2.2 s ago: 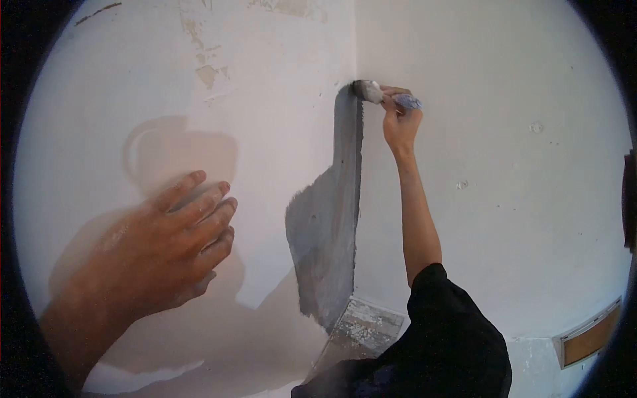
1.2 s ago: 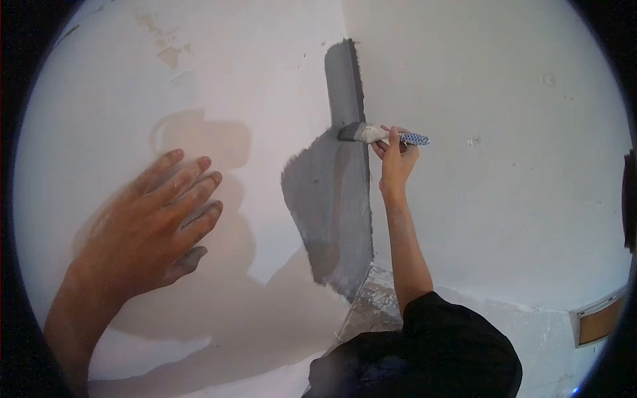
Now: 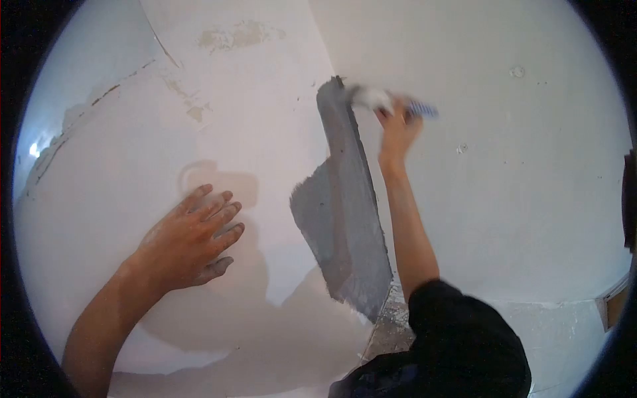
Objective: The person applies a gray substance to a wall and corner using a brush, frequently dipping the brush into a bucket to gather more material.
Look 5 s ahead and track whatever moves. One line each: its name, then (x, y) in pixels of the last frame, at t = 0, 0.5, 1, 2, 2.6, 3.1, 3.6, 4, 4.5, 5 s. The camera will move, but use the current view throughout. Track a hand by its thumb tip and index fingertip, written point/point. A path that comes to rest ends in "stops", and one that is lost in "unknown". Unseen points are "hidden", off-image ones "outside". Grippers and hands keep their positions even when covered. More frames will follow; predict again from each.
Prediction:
paintbrush with blue-and-white patterned handle: (386, 101) (417, 271) (463, 375) (444, 379) (442, 377) (463, 381) (466, 385) (463, 389) (454, 397) (474, 358)
left hand: (228, 261)/(237, 227) (489, 148)/(503, 125) (391, 349)/(385, 348) (419, 392)/(417, 390) (421, 390)/(416, 388) (425, 389)/(419, 387) (425, 392)/(413, 384) (399, 396)/(395, 390) (369, 386)/(369, 378) (349, 364)/(349, 352)
right hand: (398, 102)/(398, 101) (431, 276)/(425, 271) (468, 383)/(468, 376) (442, 387)/(440, 379) (442, 382)/(440, 376) (466, 382)/(465, 379) (469, 386)/(468, 383) (468, 393)/(467, 390) outside/(459, 396) (479, 366)/(479, 357)

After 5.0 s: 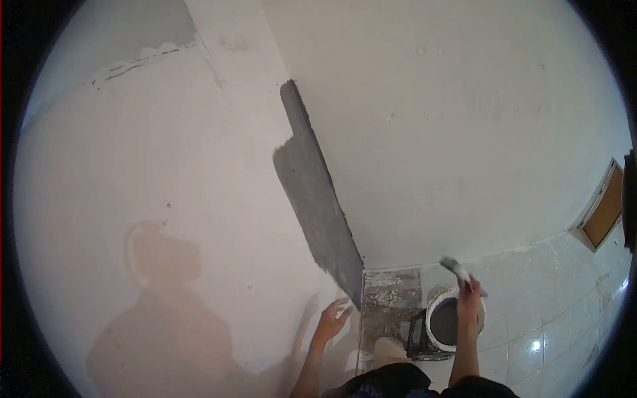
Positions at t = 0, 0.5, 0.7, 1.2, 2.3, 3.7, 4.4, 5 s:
paintbrush with blue-and-white patterned handle: (464, 276) (340, 90) (317, 72) (310, 71) (309, 53) (290, 28) (283, 30) (317, 71)
left hand: (352, 309)/(347, 300) (294, 199)/(287, 170) (246, 200)/(243, 151) (221, 149)/(237, 119) (226, 120)/(235, 97) (222, 123)/(235, 98) stops
right hand: (472, 280)/(468, 274) (348, 85)/(343, 88) (323, 65)/(319, 69) (315, 64)/(312, 68) (312, 45)/(310, 50) (290, 27)/(292, 27) (283, 26)/(285, 24) (322, 62)/(319, 66)

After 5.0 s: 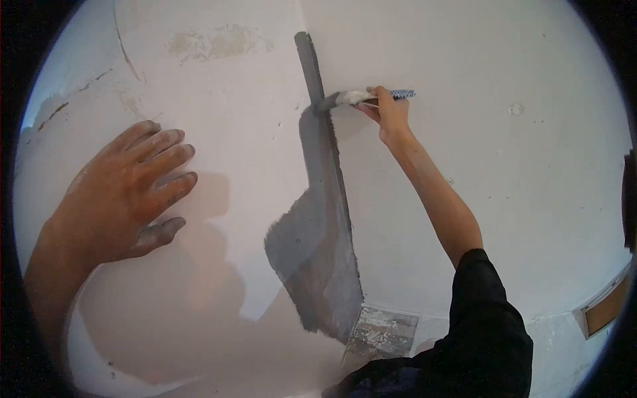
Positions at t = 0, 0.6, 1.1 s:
paintbrush with blue-and-white patterned handle: (364, 98) (355, 70) (354, 75)
right hand: (375, 87)/(368, 90) (361, 64)/(356, 67) (360, 69)/(355, 71)

